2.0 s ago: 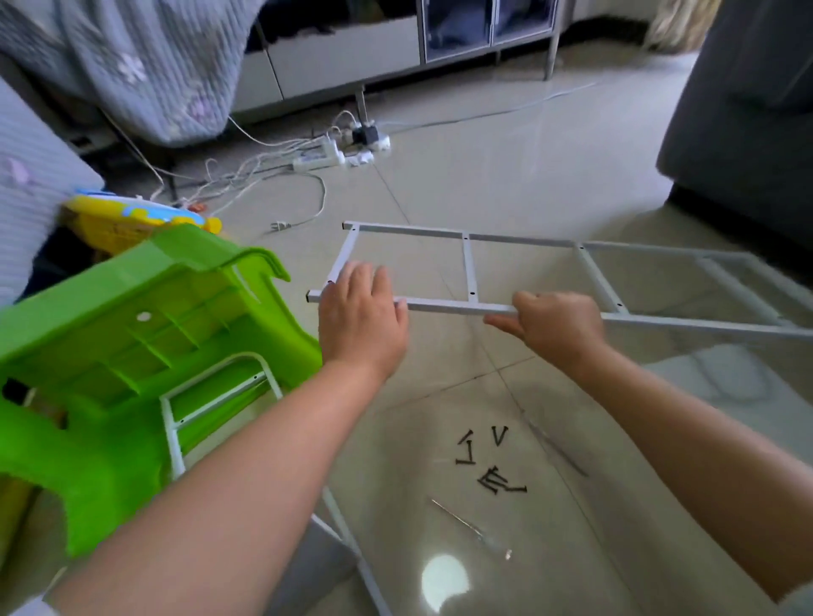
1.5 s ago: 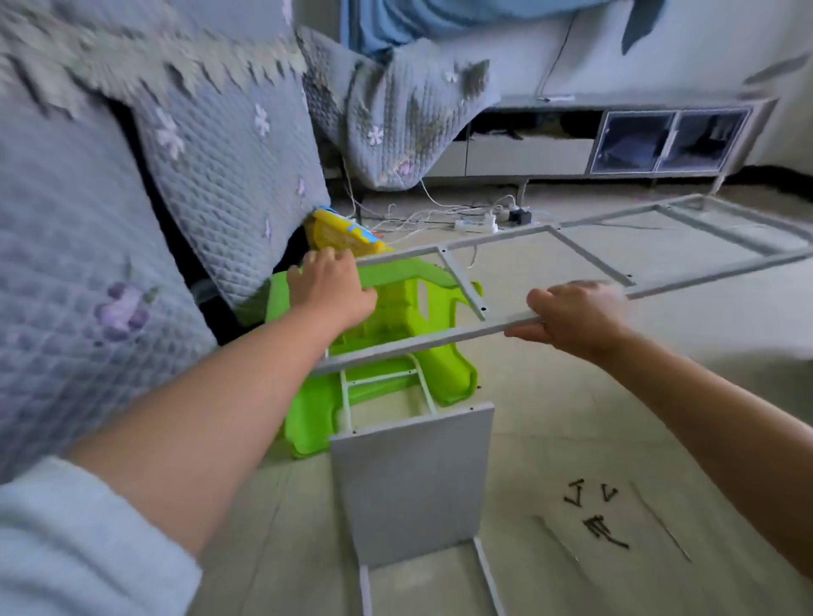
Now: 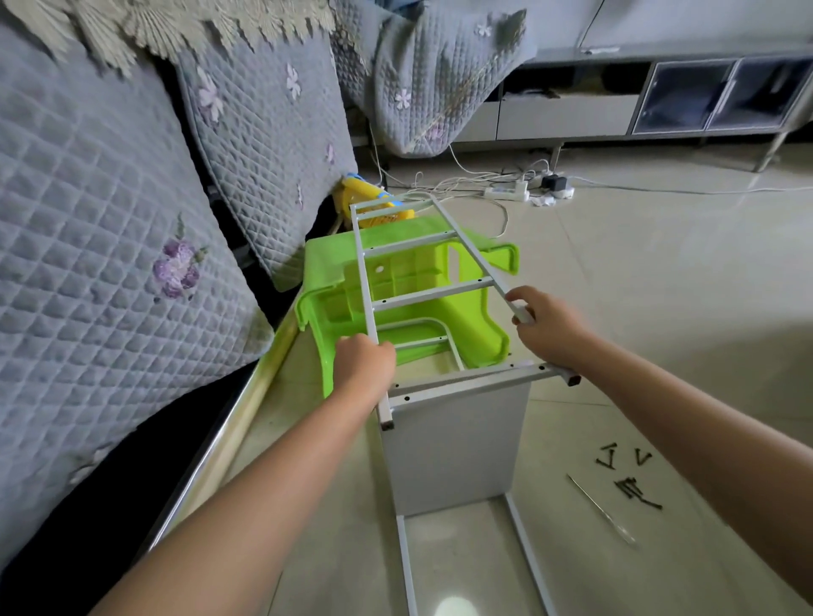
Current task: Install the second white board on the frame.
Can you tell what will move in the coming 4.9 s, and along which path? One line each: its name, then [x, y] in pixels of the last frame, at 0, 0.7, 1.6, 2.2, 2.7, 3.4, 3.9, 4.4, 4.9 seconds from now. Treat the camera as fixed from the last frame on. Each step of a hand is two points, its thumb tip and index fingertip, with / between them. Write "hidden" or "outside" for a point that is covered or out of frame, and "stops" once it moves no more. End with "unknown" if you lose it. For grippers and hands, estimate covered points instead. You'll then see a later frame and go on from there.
white ladder-shaped metal frame: [420, 264] [415, 264] [426, 309] [432, 324] [433, 322] [436, 324] stops
black screw: [650, 503] [650, 503] [650, 503] [650, 503] [650, 503] [650, 503] [650, 503] [650, 503] [618, 450]
left hand: [374, 345]/[367, 356] [365, 336]/[363, 340] [408, 375]/[372, 366] [382, 385]/[396, 385] [390, 383]/[384, 382] [373, 378]/[379, 377] [374, 380]/[375, 383] [488, 322]/[462, 314] [568, 321]/[543, 321]
right hand: [523, 319]/[502, 294] [482, 344]/[476, 320] [496, 342]/[490, 316] [508, 369]/[500, 354] [506, 364]/[503, 350] [518, 355]/[510, 351] [519, 356]/[513, 353] [575, 348]/[571, 351] [655, 493]/[648, 490]

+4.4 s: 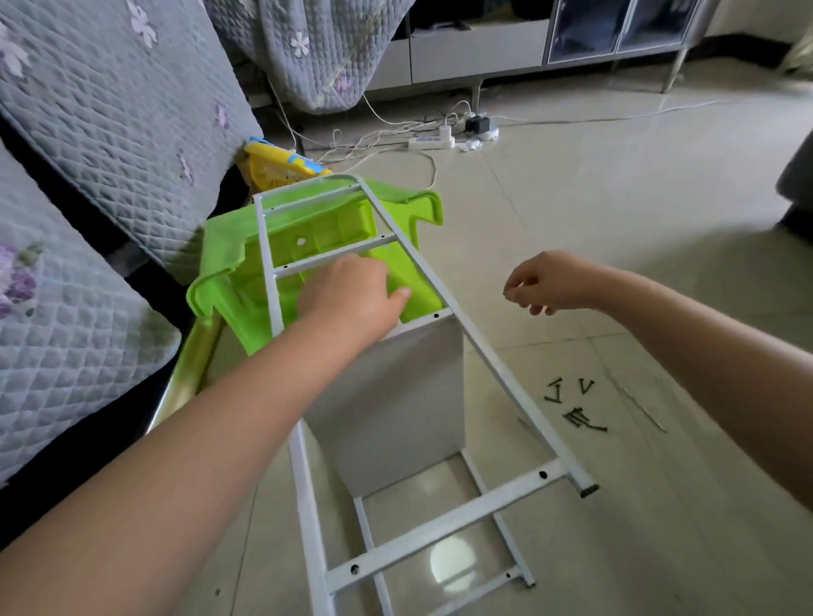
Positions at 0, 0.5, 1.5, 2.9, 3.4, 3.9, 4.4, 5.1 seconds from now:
black screw: [596, 427] [558, 384] [451, 264] [429, 305] [430, 313] stops
left hand: [405, 281]/[378, 276] [496, 265]/[472, 270] [374, 326]/[354, 306] [335, 349]/[297, 317] [338, 345]/[342, 320] [346, 343]/[342, 346] [344, 347]/[334, 348] [344, 352]/[337, 346]
right hand: [505, 294]/[503, 297] [602, 419]/[595, 417] [470, 264]/[454, 265] [446, 284]/[433, 295] [442, 296]/[432, 307] [437, 297]/[444, 305] [431, 293]/[403, 281] [430, 287]/[467, 298]

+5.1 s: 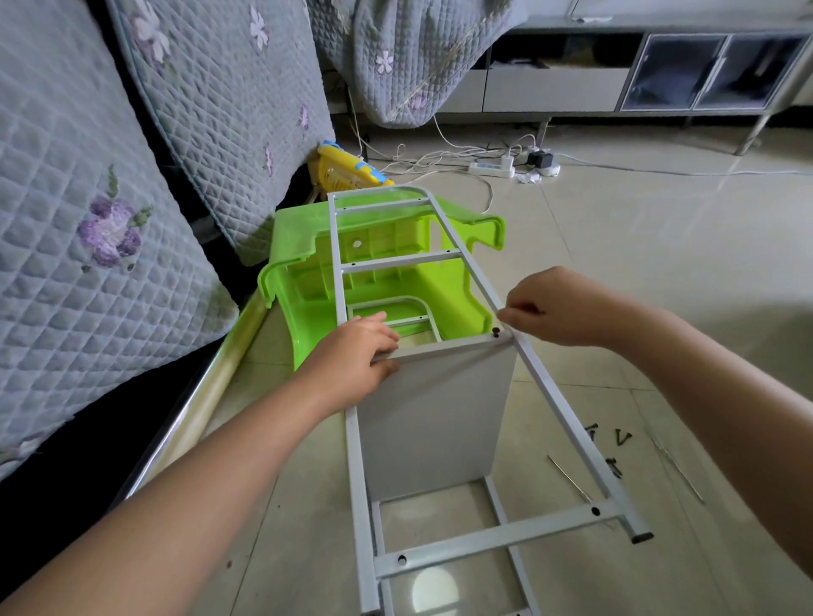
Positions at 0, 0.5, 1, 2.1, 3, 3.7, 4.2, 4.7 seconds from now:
clear-handled screwdriver: [575, 486] [575, 486] [575, 480] [539, 297] [525, 292] [530, 287] [523, 288] [522, 286]
left hand: [397, 357]/[390, 349] [480, 324]/[465, 298] [557, 324]/[533, 326] [424, 335]/[415, 299] [399, 325]/[377, 290] [401, 333]/[376, 295] [405, 333]/[386, 294] [425, 349]/[419, 324]
right hand: [495, 308]/[531, 326] [532, 306]/[518, 300] [587, 498]/[585, 498] [523, 238]/[524, 251] [506, 245]/[538, 273] [500, 255]/[543, 266] [511, 240]/[510, 246] [502, 244]/[507, 253]

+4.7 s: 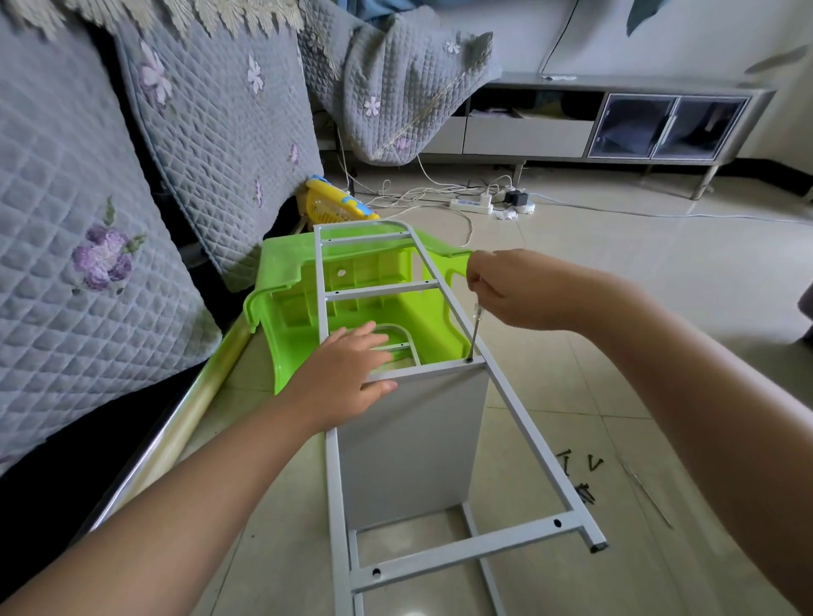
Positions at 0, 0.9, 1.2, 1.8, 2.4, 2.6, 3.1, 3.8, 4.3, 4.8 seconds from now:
clear-handled screwdriver: [479, 314] [475, 331] [478, 317] [484, 327] [491, 328] [484, 323] [474, 331] [484, 325] [504, 330] [498, 342]
black screw: [469, 359] [470, 361] [469, 361] [469, 363] [470, 362] [469, 362] [468, 362] [470, 364] [476, 373] [477, 378]
left hand: [401, 373]/[397, 350] [393, 374]/[375, 380] [392, 376]/[371, 390] [394, 375]/[376, 388] [395, 375]/[377, 385] [394, 375]/[376, 388] [392, 371]/[376, 380] [418, 384]/[400, 373] [422, 390]/[412, 383] [423, 397]/[411, 388]
right hand: [470, 276]/[476, 285] [459, 284]/[494, 304] [472, 278]/[494, 287] [469, 277]/[498, 291] [476, 280]/[506, 292] [490, 293]/[488, 288] [449, 280]/[503, 299] [478, 303]/[478, 306] [491, 283]/[511, 300] [483, 289]/[501, 303]

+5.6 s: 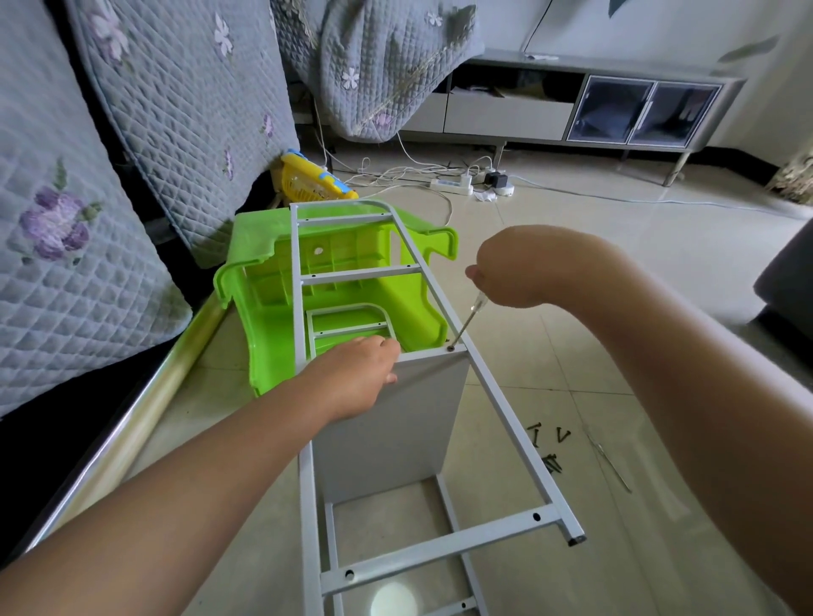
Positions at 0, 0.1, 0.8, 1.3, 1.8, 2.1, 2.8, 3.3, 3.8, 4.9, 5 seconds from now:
white ladder-shaped metal frame: [375, 312] [375, 312] [375, 311] [375, 314] [374, 312] [373, 313] [374, 308] [367, 295] [365, 305] [364, 311] [364, 311]
clear-handled screwdriver: [478, 305] [475, 304] [500, 289] [528, 468] [541, 518] stops
black screw: hidden hidden hidden hidden [554, 457] [546, 460] [536, 364] [436, 278] [393, 315] [353, 346] [349, 346]
left hand: [397, 368]/[385, 363] [397, 368]/[385, 364] [412, 363]/[388, 357] [518, 319]/[496, 317] [510, 321]/[493, 326] [510, 322]/[494, 327] [499, 310]/[485, 317] [378, 347]/[370, 340] [358, 355]/[359, 340] [313, 378]/[308, 321] [312, 381]/[309, 321]
right hand: [476, 263]/[489, 280] [462, 261]/[480, 272] [508, 235]/[524, 260] [545, 458]/[548, 461] [559, 465]/[560, 470] [554, 461]/[553, 463] [539, 370]/[541, 372] [446, 277]/[440, 277] [404, 314]/[399, 318] [360, 327]/[352, 339] [356, 330]/[347, 340]

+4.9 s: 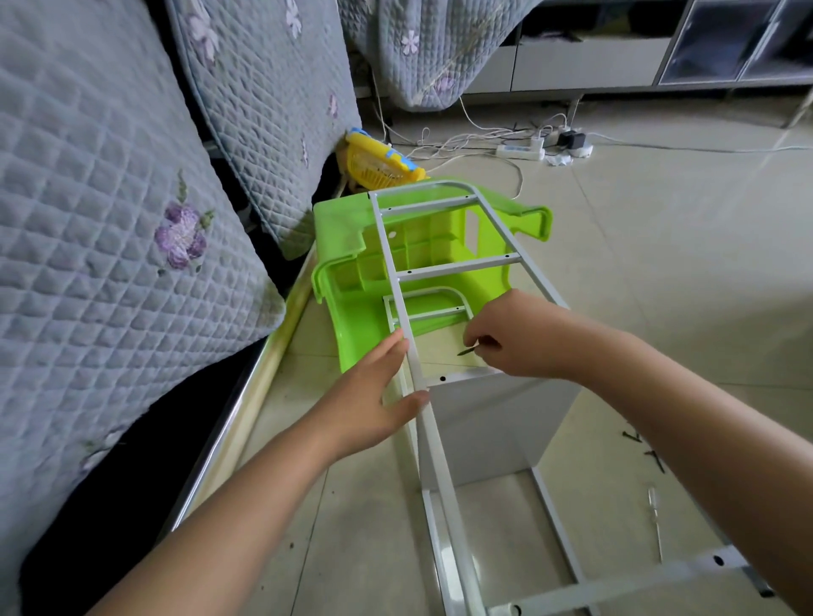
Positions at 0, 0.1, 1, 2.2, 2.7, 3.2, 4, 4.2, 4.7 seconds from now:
clear-handled screwdriver: [657, 522] [657, 522] [657, 522] [657, 522] [657, 522] [634, 446] [570, 239] [496, 239] [457, 319]
black screw: [467, 351] [465, 351] [443, 377] stops
left hand: [431, 386]/[417, 324] [431, 389]/[418, 324] [426, 391]/[413, 328] [422, 361]/[411, 310] [626, 342]/[623, 299] [624, 354]/[616, 317] [493, 340]/[472, 277] [453, 394]/[430, 300] [438, 419]/[415, 321]
right hand: [476, 332]/[463, 342] [473, 335]/[461, 345] [430, 357]/[427, 365] [511, 307]/[536, 323] [673, 492]/[673, 498] [657, 515]/[648, 517] [566, 230]/[555, 159] [498, 214]/[482, 185] [457, 284]/[447, 264]

